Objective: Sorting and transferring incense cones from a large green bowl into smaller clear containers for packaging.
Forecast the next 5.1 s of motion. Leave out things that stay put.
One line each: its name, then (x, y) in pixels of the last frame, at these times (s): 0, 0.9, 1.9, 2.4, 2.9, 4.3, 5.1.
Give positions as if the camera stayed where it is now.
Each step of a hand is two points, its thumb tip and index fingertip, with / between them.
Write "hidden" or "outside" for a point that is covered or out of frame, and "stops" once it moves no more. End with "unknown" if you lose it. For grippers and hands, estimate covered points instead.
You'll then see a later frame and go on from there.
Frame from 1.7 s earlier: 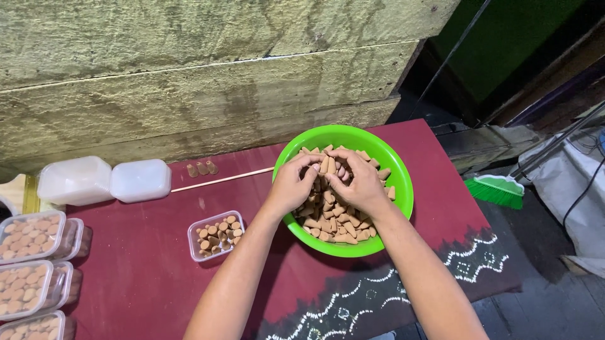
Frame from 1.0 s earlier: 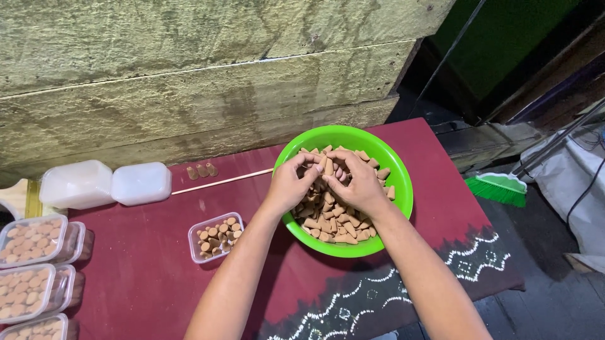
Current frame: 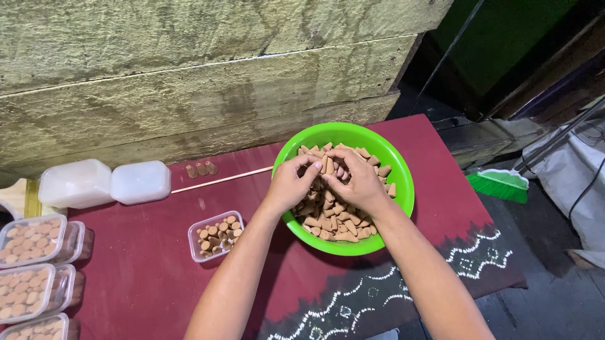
tan incense cone: (323, 163) (319, 157) (194, 226) hidden hidden hidden hidden
left hand: (321, 163)/(327, 162) (318, 163)/(317, 161) (192, 229)/(199, 217) (206, 245)/(202, 239) (210, 246)/(205, 241) (203, 248)/(203, 246) (174, 214)/(184, 208)
right hand: (323, 173)/(326, 150) (325, 168)/(330, 146) (333, 171)/(326, 167) (329, 175)/(319, 171) (330, 174)/(321, 170) (326, 175)/(317, 172) (332, 163)/(327, 161)

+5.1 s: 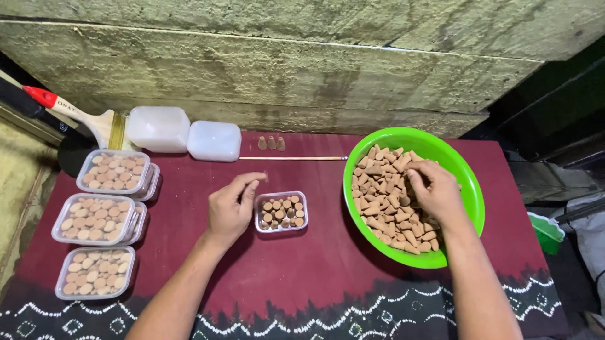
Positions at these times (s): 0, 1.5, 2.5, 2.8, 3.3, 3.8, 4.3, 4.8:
tan incense cone: hidden hidden (391, 171) (385, 174) (372, 189) (381, 198) (379, 195) (383, 199)
left hand: (254, 183)/(266, 180) (405, 178)/(404, 170) (399, 176)/(399, 171) (390, 178)/(390, 173) (382, 193)/(378, 184) (386, 206)/(384, 195) (385, 202)/(386, 193) (391, 205)/(387, 195)
right hand: (408, 171)/(404, 168) (416, 203)/(425, 177) (413, 195)/(432, 169) (387, 222)/(395, 192) (415, 221)/(403, 217) (404, 182)/(407, 175) (418, 216)/(426, 192) (415, 203)/(415, 196)

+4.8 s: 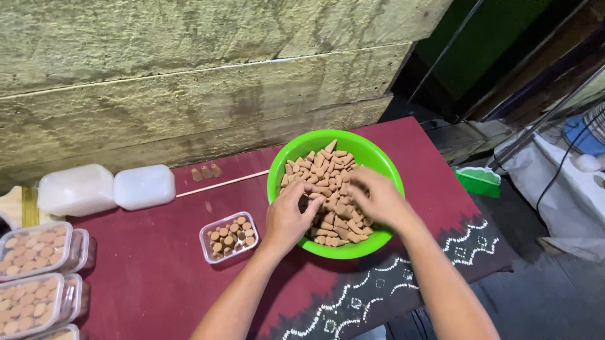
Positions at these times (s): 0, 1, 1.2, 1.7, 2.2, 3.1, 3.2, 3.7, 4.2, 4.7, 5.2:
tan incense cone: (315, 195) hidden hidden hidden hidden (334, 184) stops
tan incense cone: hidden hidden hidden (345, 193) (355, 201) (341, 188) stops
left hand: (323, 199)/(317, 191) (321, 193)/(314, 190) (321, 195)/(315, 189) (322, 196)/(317, 191) (323, 192)/(327, 186) (332, 185)/(339, 177) (332, 186)/(338, 178) (330, 187)/(337, 180) stops
right hand: (347, 191)/(347, 184) (349, 210)/(343, 206) (346, 203)/(341, 199) (352, 190)/(348, 183) (348, 207)/(344, 185) (344, 195)/(341, 176) (342, 198)/(339, 175) (335, 204)/(336, 176) (339, 202)/(337, 177) (339, 202)/(337, 177) (342, 200)/(339, 173)

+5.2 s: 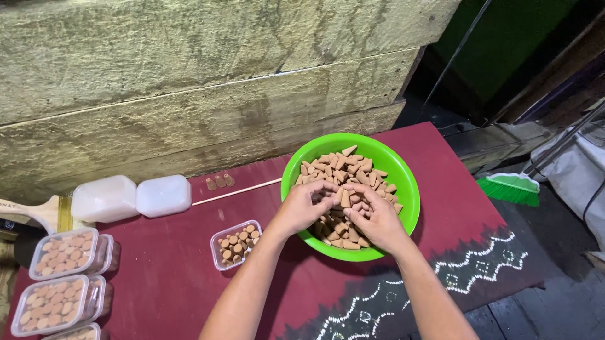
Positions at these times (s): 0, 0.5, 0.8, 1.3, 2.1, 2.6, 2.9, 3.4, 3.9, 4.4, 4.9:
tan incense cone: (338, 195) (340, 195) (339, 195) (339, 196) (226, 218) (222, 236) hidden hidden hidden hidden hidden
tan incense cone: (345, 199) (346, 198) (346, 199) (347, 198) (360, 192) (356, 195) (353, 196) (352, 197) (352, 198) (351, 198) (358, 194)
left hand: (335, 201)/(340, 190) (336, 202)/(341, 192) (335, 201)/(340, 191) (336, 203)/(342, 193) (222, 223)/(219, 206) (230, 244)/(229, 234) (238, 247)/(235, 242) (241, 250)/(236, 247) (237, 249)/(238, 250) (234, 252)/(236, 250) (222, 239)/(237, 233)
right hand: (348, 210)/(345, 182) (348, 209)/(344, 182) (348, 209)/(344, 182) (347, 209)/(343, 182) (364, 196)/(358, 181) (362, 202)/(355, 187) (360, 201)/(353, 187) (359, 200)/(352, 186) (359, 201)/(352, 189) (360, 200)/(352, 188) (363, 199)/(362, 188)

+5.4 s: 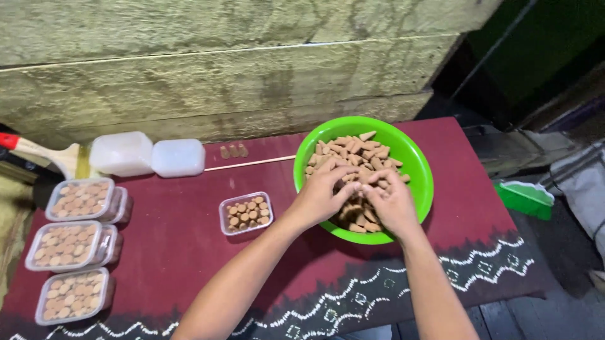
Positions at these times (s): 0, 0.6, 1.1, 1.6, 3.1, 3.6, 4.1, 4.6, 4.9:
tan incense cone: (364, 187) (329, 170) (322, 171) stops
left hand: (357, 185)/(362, 170) (335, 174)/(334, 171) (334, 176)/(333, 171) (316, 172)/(316, 170) (319, 172)/(320, 169) (321, 173)/(320, 169) (323, 174)/(323, 169) stops
right hand: (365, 188)/(372, 179) (357, 232)/(357, 190) (373, 204)/(374, 195) (329, 199)/(327, 179) (355, 187)/(347, 176) (368, 207)/(365, 210) (358, 182)/(355, 182) (365, 177)/(357, 174) (359, 181)/(350, 179)

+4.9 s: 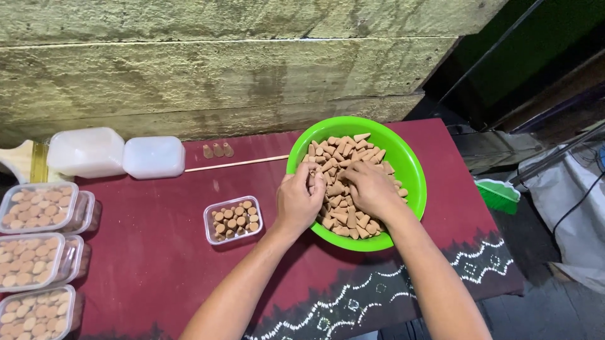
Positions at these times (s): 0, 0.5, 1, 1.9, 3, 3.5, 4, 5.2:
tan incense cone: (312, 172) (312, 170) (313, 172) hidden hidden (364, 194) (404, 194) (405, 157)
left hand: (319, 177)/(319, 172) (319, 177)/(320, 172) (318, 177)/(318, 172) (320, 177)/(320, 172) (322, 180)/(321, 174) (360, 197)/(362, 196) (390, 227)/(397, 207) (357, 166)/(358, 155)
right hand: (353, 185)/(343, 182) (366, 175)/(347, 164) (361, 187)/(340, 162) (338, 167)/(340, 164) (346, 230)/(346, 203) (364, 207)/(366, 189) (413, 190)/(421, 179) (405, 156)/(404, 148)

